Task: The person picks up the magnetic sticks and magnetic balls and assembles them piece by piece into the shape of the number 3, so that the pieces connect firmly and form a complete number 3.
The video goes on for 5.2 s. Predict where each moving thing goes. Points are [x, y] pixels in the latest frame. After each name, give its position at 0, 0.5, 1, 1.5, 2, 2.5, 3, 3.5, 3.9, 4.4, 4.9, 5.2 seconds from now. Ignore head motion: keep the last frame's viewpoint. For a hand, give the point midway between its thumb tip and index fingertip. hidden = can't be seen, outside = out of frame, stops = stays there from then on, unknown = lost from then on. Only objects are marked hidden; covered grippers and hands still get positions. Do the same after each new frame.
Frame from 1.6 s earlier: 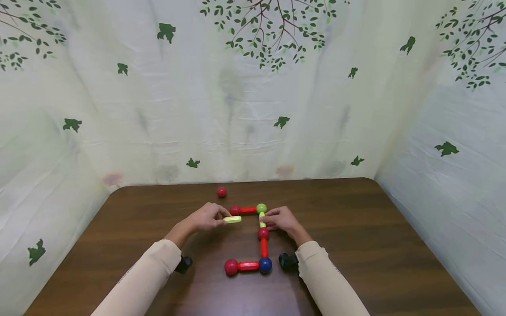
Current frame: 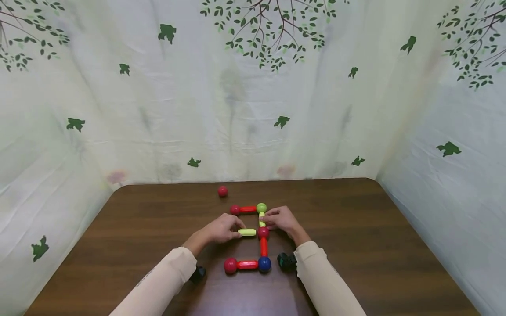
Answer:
red magnetic ball: [223, 191] [223, 191] [223, 191] [223, 191] [223, 191] [223, 192] [222, 194] [216, 198] [212, 210] [221, 233] [228, 234] [233, 235]
left hand: [235, 233] [237, 233] [238, 235] [238, 234] [223, 205] [216, 189] [218, 193] [212, 197] [209, 211] [219, 231] [225, 235] [230, 236]

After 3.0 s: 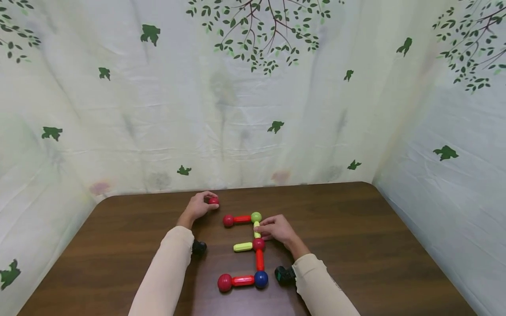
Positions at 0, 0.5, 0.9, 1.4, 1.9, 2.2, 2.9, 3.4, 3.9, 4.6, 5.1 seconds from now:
red magnetic ball: [214, 203] [208, 207] [204, 221] [214, 246] [222, 247] [227, 248] stops
left hand: [210, 201] [205, 206] [201, 222] [212, 244] [218, 248] [224, 249] [225, 252] [223, 245] stops

